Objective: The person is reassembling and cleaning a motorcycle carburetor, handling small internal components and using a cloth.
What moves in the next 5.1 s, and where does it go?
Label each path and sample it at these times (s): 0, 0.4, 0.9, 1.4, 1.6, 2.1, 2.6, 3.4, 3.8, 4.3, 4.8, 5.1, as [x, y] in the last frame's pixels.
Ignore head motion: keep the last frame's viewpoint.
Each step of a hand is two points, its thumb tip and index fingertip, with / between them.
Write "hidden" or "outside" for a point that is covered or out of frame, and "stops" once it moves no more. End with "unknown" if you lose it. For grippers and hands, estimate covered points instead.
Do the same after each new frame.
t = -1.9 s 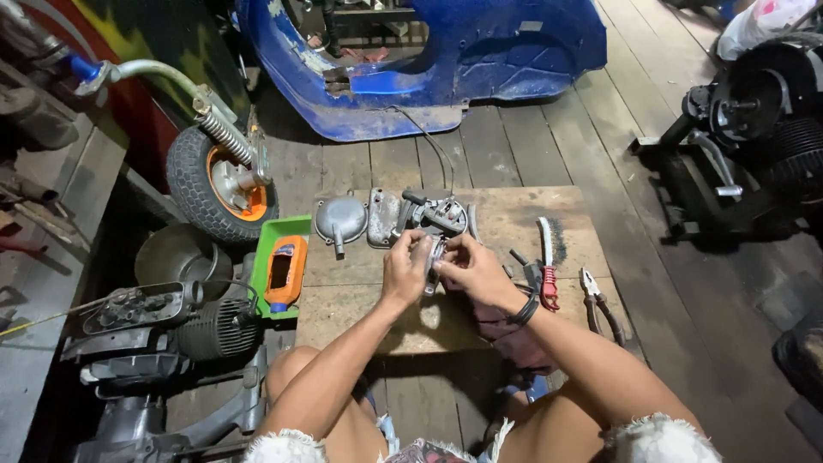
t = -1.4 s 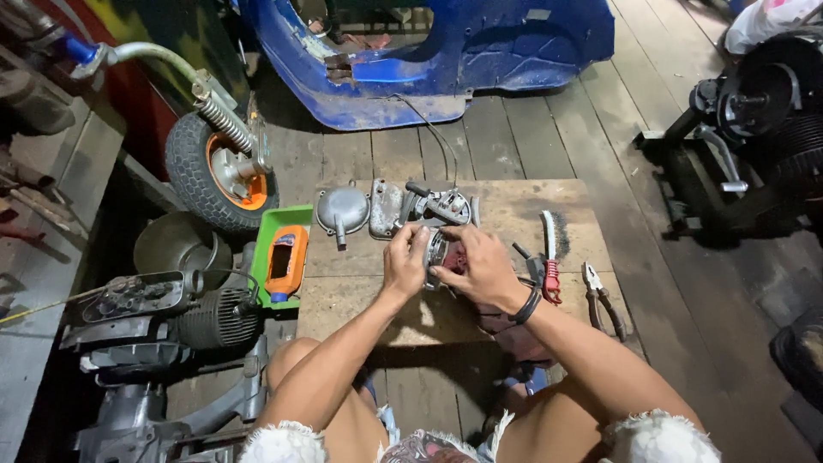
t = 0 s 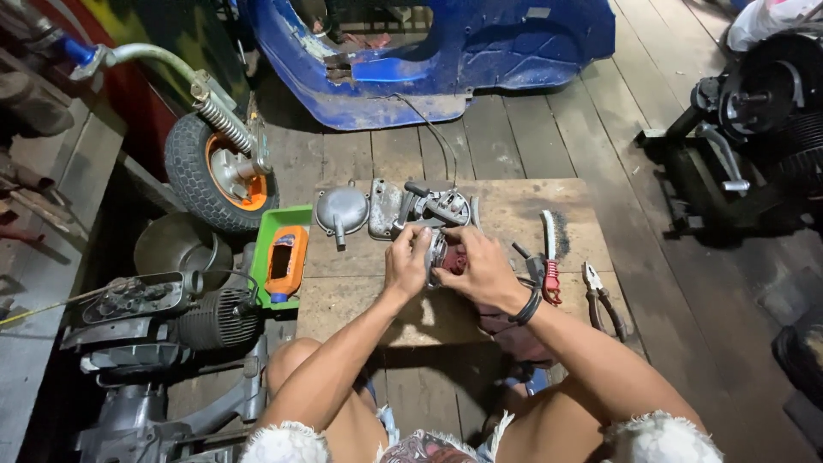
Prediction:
round grey metal carburetor part: [435, 252] [435, 252] [431, 249] [433, 253] [434, 256] [435, 250] [431, 237] [441, 226] [434, 235] [430, 236] [437, 241] [434, 231]
left hand: [429, 231]/[432, 239] [429, 233]/[430, 244] [433, 233]/[430, 237] [425, 228]/[429, 241] [428, 229]/[436, 243] [432, 229]/[432, 239] [407, 212]/[416, 203] [440, 247]/[431, 201] [427, 258]/[431, 210] [440, 259]/[417, 214] [436, 261]/[438, 220] [437, 250]/[432, 205]
right hand: [441, 271]/[446, 233] [438, 272]/[442, 232] [438, 269]/[446, 226] [438, 269]/[444, 230] [435, 271]/[439, 235] [450, 251]/[451, 222] [429, 266]/[437, 238] [455, 246]/[464, 222] [453, 252]/[455, 224] [449, 253]/[455, 223] [455, 256]/[458, 226] [453, 249]/[455, 216]

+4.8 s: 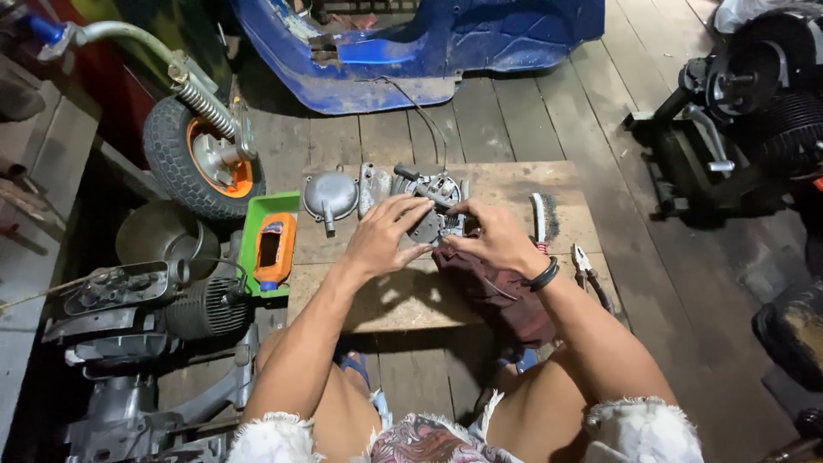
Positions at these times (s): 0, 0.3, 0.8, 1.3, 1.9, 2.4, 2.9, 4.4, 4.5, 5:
left hand: [430, 247]/[432, 205] [431, 235]/[426, 189] [424, 232]/[415, 191] [428, 241]/[417, 201] [439, 238]/[404, 208] [442, 234]/[406, 206] [427, 253]/[429, 206] [438, 244]/[414, 219] [438, 245]/[415, 217] [436, 240]/[420, 195]

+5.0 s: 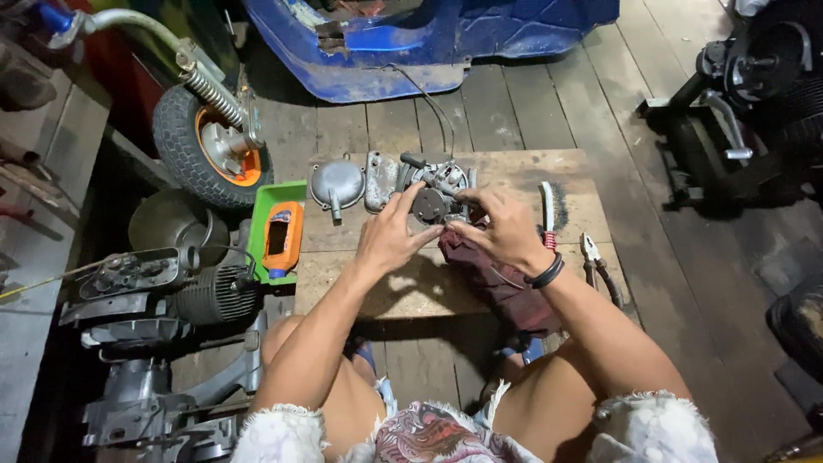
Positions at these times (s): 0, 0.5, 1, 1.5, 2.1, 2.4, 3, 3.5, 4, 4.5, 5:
round grey metal carburetor part: [433, 206] [425, 198] [424, 196] [447, 221] [445, 219] [454, 208] [463, 195] [455, 204] [443, 212] [442, 216] [439, 221]
left hand: [440, 230]/[423, 184] [434, 214]/[410, 170] [431, 211]/[396, 172] [456, 244]/[444, 195] [448, 242]/[436, 180] [421, 201]/[406, 173] [421, 202]/[416, 184] [440, 214]/[428, 183] [451, 219]/[426, 185] [432, 212]/[425, 199] [416, 191]/[439, 237]
right hand: [452, 224]/[458, 193] [453, 221]/[449, 209] [442, 225]/[446, 210] [456, 194]/[443, 192] [457, 203]/[456, 209] [463, 197]/[457, 209] [474, 193]/[470, 188] [466, 192]/[459, 191] [456, 194]/[446, 194] [457, 200]/[447, 195] [440, 219]/[441, 198]

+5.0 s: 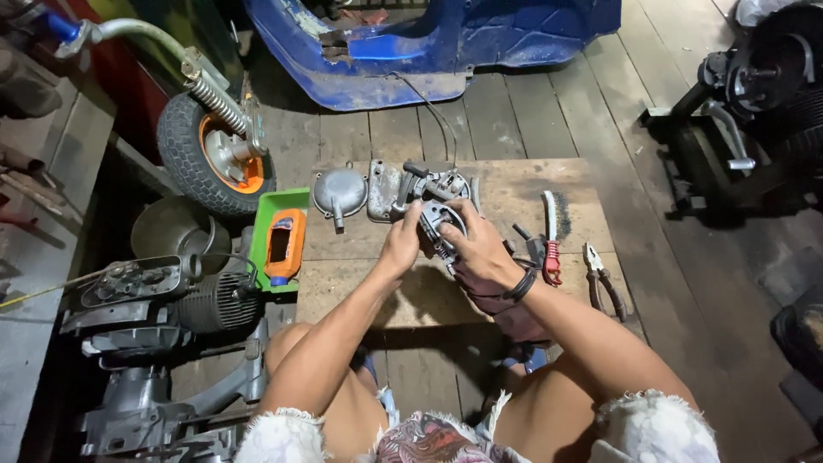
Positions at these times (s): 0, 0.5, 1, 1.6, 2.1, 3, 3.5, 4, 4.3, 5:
left hand: [419, 198]/[441, 244] [414, 202]/[430, 217] [418, 209]/[432, 214] [435, 217]/[423, 205] [439, 218]/[427, 202] [445, 227]/[430, 207] [447, 232]/[431, 203] [438, 216]/[431, 205] [424, 208]/[425, 204] [419, 205]/[431, 218]
right hand: [442, 226]/[444, 205] [441, 229]/[442, 201] [445, 223]/[442, 203] [448, 221]/[442, 196] [448, 220]/[441, 187] [449, 234]/[440, 199] [455, 226]/[446, 205] [456, 213]/[446, 193] [440, 224]/[440, 198] [432, 251]/[435, 200]

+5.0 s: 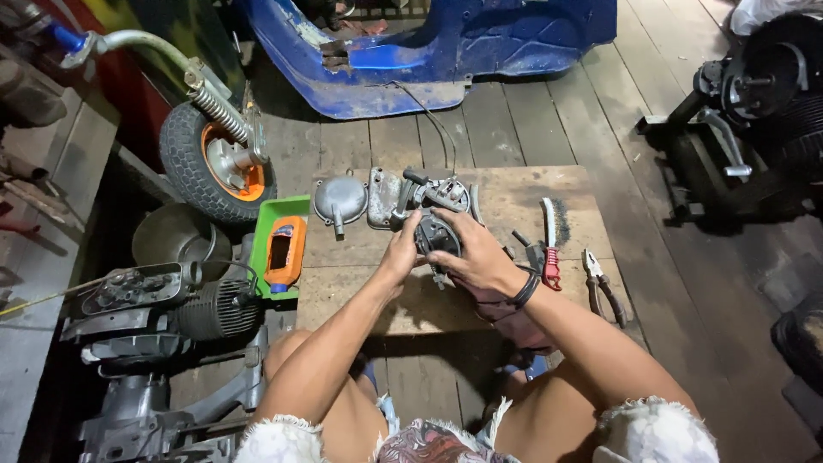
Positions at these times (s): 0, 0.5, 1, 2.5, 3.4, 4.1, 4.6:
left hand: [416, 212]/[429, 225] [420, 215]/[436, 224] [432, 220]/[427, 222] [446, 235]/[427, 206] [422, 214]/[435, 235] [444, 230]/[431, 221] [451, 242]/[431, 215]
right hand: [429, 258]/[433, 207] [439, 236]/[436, 215] [446, 233]/[436, 211] [453, 239]/[444, 205] [433, 254]/[434, 212] [447, 225]/[443, 205] [455, 209]/[440, 209]

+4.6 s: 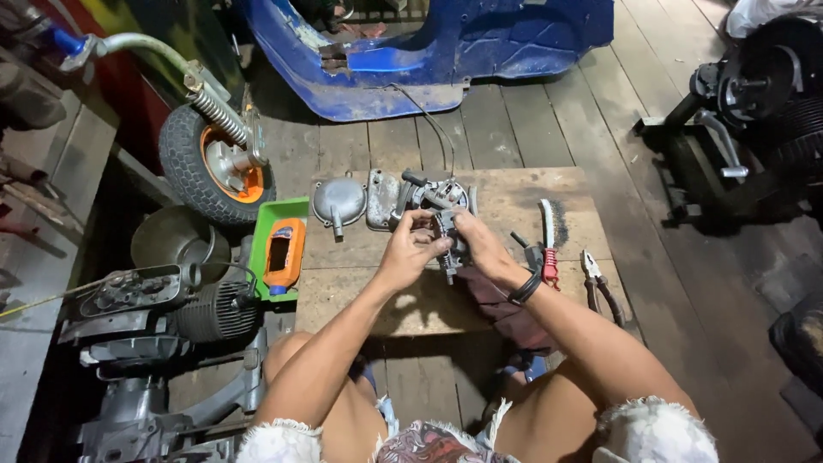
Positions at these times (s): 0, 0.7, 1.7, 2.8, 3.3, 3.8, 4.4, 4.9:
left hand: [451, 243]/[431, 216] [437, 224]/[427, 211] [448, 244]/[430, 204] [423, 208]/[441, 251] [436, 230]/[436, 231] [437, 224]/[428, 216] [445, 235]/[423, 211] [445, 238]/[424, 211]
right hand: [455, 210]/[440, 210] [450, 229]/[446, 203] [449, 239]/[441, 210] [432, 255]/[437, 209] [452, 222]/[441, 213] [449, 235]/[438, 208] stops

